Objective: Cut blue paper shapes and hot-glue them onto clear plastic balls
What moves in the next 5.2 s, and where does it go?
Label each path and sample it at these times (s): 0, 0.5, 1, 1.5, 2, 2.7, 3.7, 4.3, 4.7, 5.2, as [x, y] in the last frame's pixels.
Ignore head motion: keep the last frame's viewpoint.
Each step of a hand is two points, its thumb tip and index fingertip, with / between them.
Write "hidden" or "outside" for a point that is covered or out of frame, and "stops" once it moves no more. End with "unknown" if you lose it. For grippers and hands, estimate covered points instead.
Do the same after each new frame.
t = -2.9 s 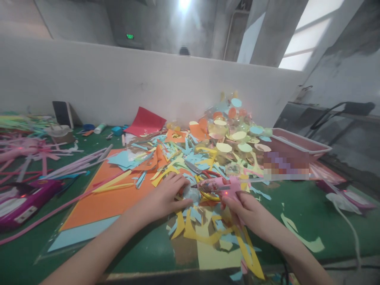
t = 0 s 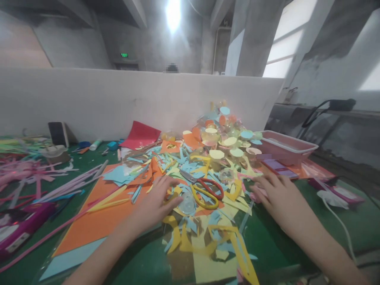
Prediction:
clear plastic half-ball: [187, 203] [187, 203] [187, 203] [187, 203] [187, 204] [187, 204] [186, 203] [183, 197] [182, 196] [170, 189]
clear plastic half-ball: hidden [226, 171] [226, 169] [197, 173] [188, 189] [189, 191] [186, 190] [186, 191] [186, 192] [186, 183]
left hand: [180, 196]/[180, 188] [180, 195]/[181, 189] [180, 195]/[181, 190] [175, 190]/[178, 180] [179, 194]/[186, 184] [179, 195]/[183, 189] [184, 205]/[186, 195] [183, 205]/[183, 186] [183, 204]/[186, 186] [177, 192]/[176, 180]
right hand: [254, 189]/[251, 186] [234, 167]/[229, 169] [231, 165]/[225, 164] [202, 170]/[200, 176] [190, 183]/[185, 187] [191, 185]/[187, 189] [181, 195]/[183, 175] [178, 212]/[180, 180] [182, 209]/[180, 180] [190, 190]/[187, 172]

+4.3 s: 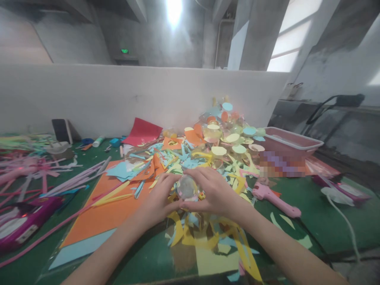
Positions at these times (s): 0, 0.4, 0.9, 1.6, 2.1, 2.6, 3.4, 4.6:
clear plastic half-ball: [185, 192] [184, 191] [172, 184] [171, 186] [171, 186] [171, 186] [171, 185] [173, 188]
left hand: [185, 200]/[185, 181] [185, 199]/[187, 181] [180, 187]/[178, 175] [165, 176]/[171, 180] [164, 174]/[172, 181] [163, 174]/[171, 180] [163, 175]/[171, 180] [164, 177]/[173, 183]
right hand: [181, 206]/[182, 176] [184, 204]/[182, 176] [192, 185]/[189, 168] [191, 198]/[186, 181] [192, 201]/[187, 183] [191, 204]/[183, 182] [192, 204]/[183, 183] [185, 195]/[186, 184]

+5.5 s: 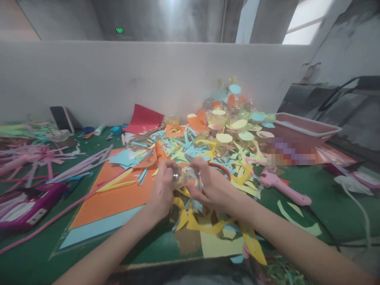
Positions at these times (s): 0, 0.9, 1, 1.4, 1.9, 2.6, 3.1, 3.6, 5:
clear plastic half-ball: [177, 177] [174, 179] [174, 179] [175, 178] [175, 184] [174, 184] [178, 176] [189, 186] [192, 186]
clear plastic half-ball: [193, 179] [195, 179] [195, 179] [196, 174] [196, 179] [195, 180] [195, 167] [193, 174] [189, 175]
left hand: [169, 168]/[175, 171] [169, 178]/[176, 172] [170, 178]/[176, 172] [180, 176]/[178, 161] [178, 180]/[181, 173] [177, 181]/[179, 176] [184, 175]/[183, 167] [196, 187]/[193, 175] [194, 187]/[189, 181]
right hand: [189, 183]/[191, 172] [192, 180]/[193, 172] [191, 180]/[193, 171] [193, 175]/[194, 168] [192, 178]/[192, 172] [191, 180]/[192, 172] [194, 165]/[195, 156] [193, 167]/[195, 157] unknown

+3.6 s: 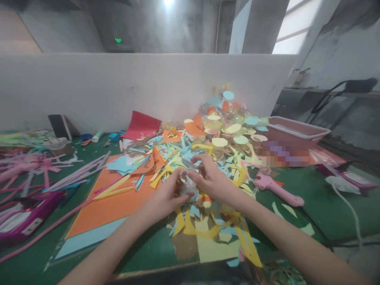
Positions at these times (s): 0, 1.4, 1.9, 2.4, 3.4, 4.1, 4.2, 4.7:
pink hot glue gun: [272, 185] [272, 185] [290, 176] [309, 166] [230, 165] [230, 168] stops
left hand: [193, 191]/[190, 180] [191, 191]/[186, 186] [190, 191]/[186, 186] [191, 191]/[187, 185] [191, 193]/[187, 190] stops

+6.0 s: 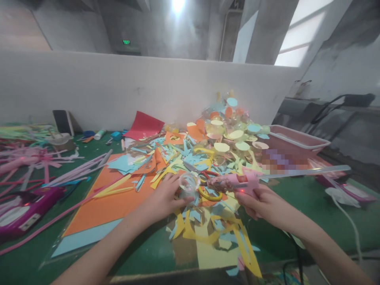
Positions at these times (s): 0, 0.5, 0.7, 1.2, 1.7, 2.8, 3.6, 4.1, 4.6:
pink hot glue gun: [243, 184] [247, 186] [233, 183] [222, 185] [223, 184] [218, 173] [227, 173] [269, 186] [269, 192]
right hand: [232, 193]/[253, 215] [236, 196]/[246, 212] [225, 194]/[243, 214] [214, 193]/[232, 209] [215, 192]/[233, 209] [211, 179]/[228, 198] [219, 180]/[236, 202] [265, 192]/[265, 184] [254, 175]/[253, 176]

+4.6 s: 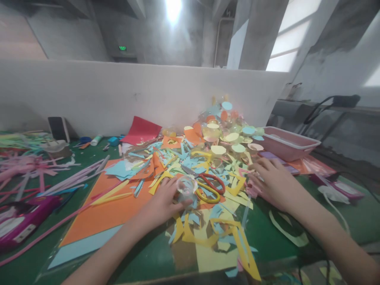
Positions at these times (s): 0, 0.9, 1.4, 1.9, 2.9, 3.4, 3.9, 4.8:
light blue paper square: [119, 170] [119, 170] [119, 170] [122, 169] [200, 177] [197, 179] [197, 179] [196, 176]
left hand: [191, 200]/[185, 195] [173, 192]/[169, 186] [129, 172]/[123, 165] [118, 166]/[113, 163] [173, 194]/[176, 200] [169, 195]/[176, 199] [169, 196]/[176, 199] [152, 178]/[162, 175]
right hand: [251, 176]/[249, 177] [210, 158]/[211, 162] [210, 155]/[216, 163] [212, 156]/[216, 164] [197, 164]/[197, 167] [196, 168]/[195, 170] [196, 165]/[195, 169] [178, 219]/[170, 184]

